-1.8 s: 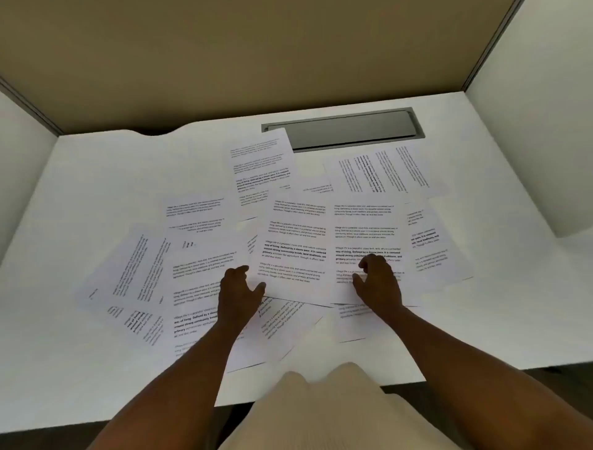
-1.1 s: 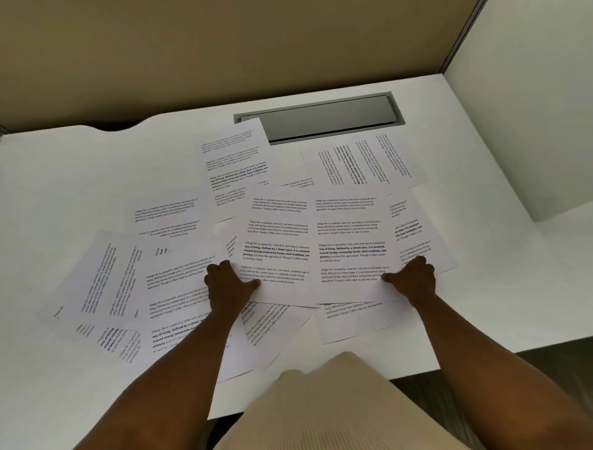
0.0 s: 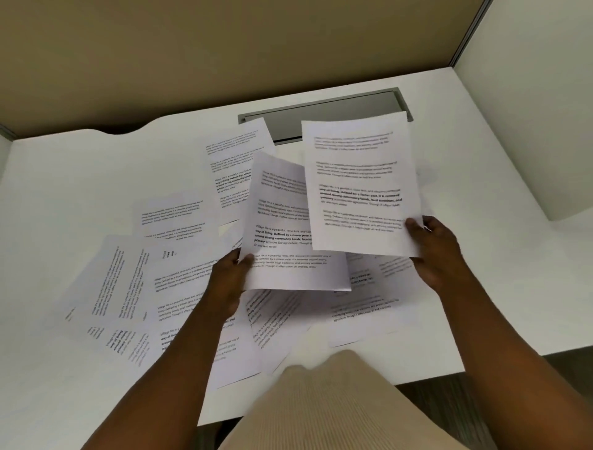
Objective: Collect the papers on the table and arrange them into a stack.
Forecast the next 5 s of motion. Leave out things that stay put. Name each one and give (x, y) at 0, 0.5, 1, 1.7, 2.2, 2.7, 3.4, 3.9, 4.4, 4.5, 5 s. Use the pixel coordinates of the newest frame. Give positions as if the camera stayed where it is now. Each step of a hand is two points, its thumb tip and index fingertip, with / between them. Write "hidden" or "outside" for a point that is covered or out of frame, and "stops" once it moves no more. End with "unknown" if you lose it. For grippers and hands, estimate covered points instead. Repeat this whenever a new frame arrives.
printed paper sheet: (359, 184) (296, 218) (291, 235) (291, 248) (292, 240) (279, 202) (266, 285) (260, 257) (266, 250) (268, 249) (270, 243)
printed paper sheet: (190, 306) (190, 306) (190, 306) (196, 316) (196, 313) (188, 284) hidden hidden hidden hidden hidden
left hand: (251, 257)/(252, 246) (251, 261)/(255, 249) (190, 334)/(156, 334) (191, 350)/(155, 364) (174, 334)/(159, 333) (172, 273)/(166, 248) (230, 301)/(239, 291) (226, 293)/(226, 276) (232, 274)/(229, 253) (233, 271)/(231, 251) (237, 260)/(235, 243)
right hand: (407, 219)/(405, 214) (341, 243)/(343, 230) (336, 258)/(334, 244) (333, 268)/(333, 254) (337, 264)/(335, 249) (325, 240)/(320, 228) (312, 293)/(313, 278) (314, 272)/(308, 254) (386, 244)/(384, 244) (413, 246)/(418, 242) (427, 254)/(461, 245)

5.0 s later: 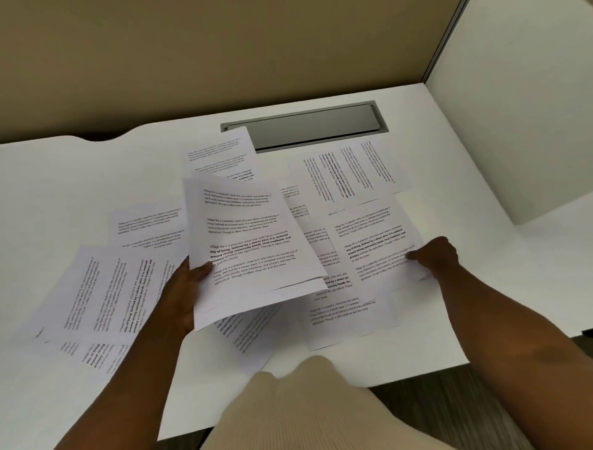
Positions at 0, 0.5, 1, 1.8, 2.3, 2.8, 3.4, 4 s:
printed paper sheet: (375, 243) (376, 246) (443, 170) (251, 208) (248, 211) (265, 205) (284, 190) (319, 174)
printed paper sheet: (248, 329) (248, 329) (248, 329) (248, 329) (248, 329) (248, 329) (234, 279) (178, 180)
left hand: (215, 264)/(213, 247) (216, 264)/(213, 247) (218, 262)/(217, 245) (210, 232)/(229, 228) (187, 241)/(209, 241) (232, 303)/(173, 314) (205, 270)/(179, 265) (143, 180)/(143, 161)
right hand: (403, 257)/(435, 249) (413, 238)/(425, 234) (508, 153)/(502, 167) (312, 217)/(313, 220) (304, 237)/(304, 222) (313, 232)/(315, 219) (332, 221)/(335, 207) (331, 226)/(333, 213)

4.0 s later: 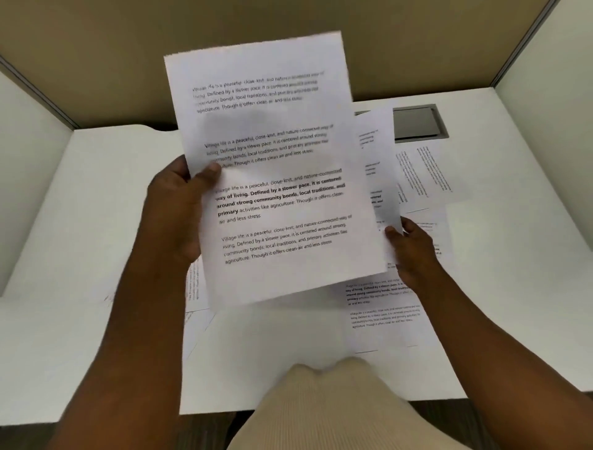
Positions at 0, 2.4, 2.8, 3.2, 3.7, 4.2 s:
printed paper sheet: (271, 172) (313, 214) (322, 214) (321, 221) (299, 265) hidden
printed paper sheet: (195, 283) hidden hidden (211, 213) (276, 164) (283, 211)
right hand: (384, 230)/(386, 218) (361, 248)/(364, 234) (366, 248)/(370, 233) (367, 253)/(371, 238) (344, 245)/(341, 234) (339, 240)/(335, 227)

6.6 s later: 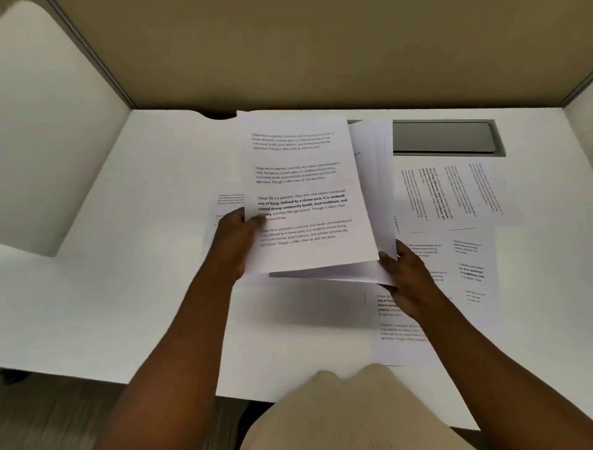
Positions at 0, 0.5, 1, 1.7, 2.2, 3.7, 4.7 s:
printed paper sheet: (301, 193) (339, 203) (363, 225) (355, 235) (356, 232) hidden hidden
printed paper sheet: (406, 311) (406, 311) (417, 302) (451, 277) (502, 172) (342, 224) (349, 222)
printed paper sheet: (470, 271) (470, 271) (470, 271) (470, 271) (470, 271) (454, 270) outside
left hand: (264, 219)/(268, 206) (296, 235)/(297, 215) (312, 246)/(312, 224) (306, 250)/(304, 229) (309, 248)/(307, 227) (308, 243)/(307, 227) (313, 240)/(310, 222)
right hand: (378, 253)/(378, 235) (374, 256)/(371, 237) (439, 326)/(470, 322) (504, 288)/(506, 290) (575, 208)/(579, 213) (466, 300)/(515, 305) outside

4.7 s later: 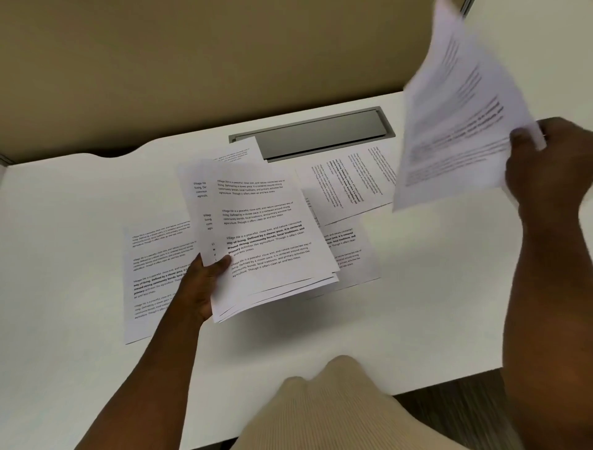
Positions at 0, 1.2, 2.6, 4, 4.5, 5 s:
printed paper sheet: (459, 125) (280, 266) (284, 214) (311, 196) hidden hidden
printed paper sheet: (159, 274) (159, 274) (168, 268) (248, 202) (237, 222) (219, 228)
left hand: (233, 260)/(227, 242) (252, 276)/(254, 273) (165, 303)/(118, 316) (209, 237)/(208, 227) (204, 226)/(207, 216) (192, 251)/(191, 232)
right hand: (520, 128)/(520, 138) (330, 282)/(325, 269) (334, 240)/(332, 226) (324, 232)/(322, 219) (302, 236)/(301, 222) (315, 237)/(311, 238)

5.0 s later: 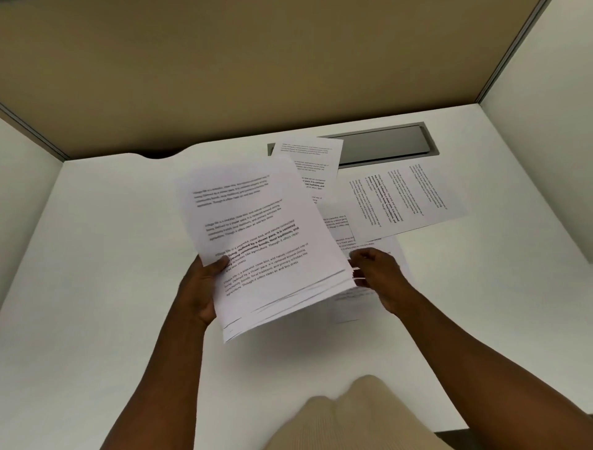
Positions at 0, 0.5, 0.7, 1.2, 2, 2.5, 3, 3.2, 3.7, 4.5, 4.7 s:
printed paper sheet: (258, 239) (245, 238) (245, 239) (246, 244) (265, 282) hidden hidden hidden hidden hidden hidden
printed paper sheet: (357, 260) (365, 267) (365, 267) (387, 281) (295, 181) (279, 237) (262, 231) (244, 223) (227, 204) (223, 208) (229, 217)
printed paper sheet: (308, 165) (308, 165) (308, 165) (308, 165) (308, 165) (308, 165) (308, 165) (308, 165) (266, 136) (271, 107) (291, 97)
left hand: (231, 260)/(229, 241) (219, 257)/(218, 238) (219, 258)/(217, 236) (218, 263)/(214, 242) (239, 248)/(237, 238) (239, 243)/(246, 232) (231, 258)/(227, 239) (216, 254)/(210, 239) (203, 243)/(196, 229) (206, 246)/(199, 231) (211, 251)/(205, 234)
right hand: (353, 256)/(348, 256) (387, 289)/(418, 271) (391, 284)/(410, 273) (407, 242)/(411, 241) (374, 191)/(377, 193) (334, 245)/(342, 234) (337, 240)/(334, 240) (342, 232)/(347, 231) (315, 206)/(340, 196) (355, 171)/(357, 173) (376, 169)/(377, 169)

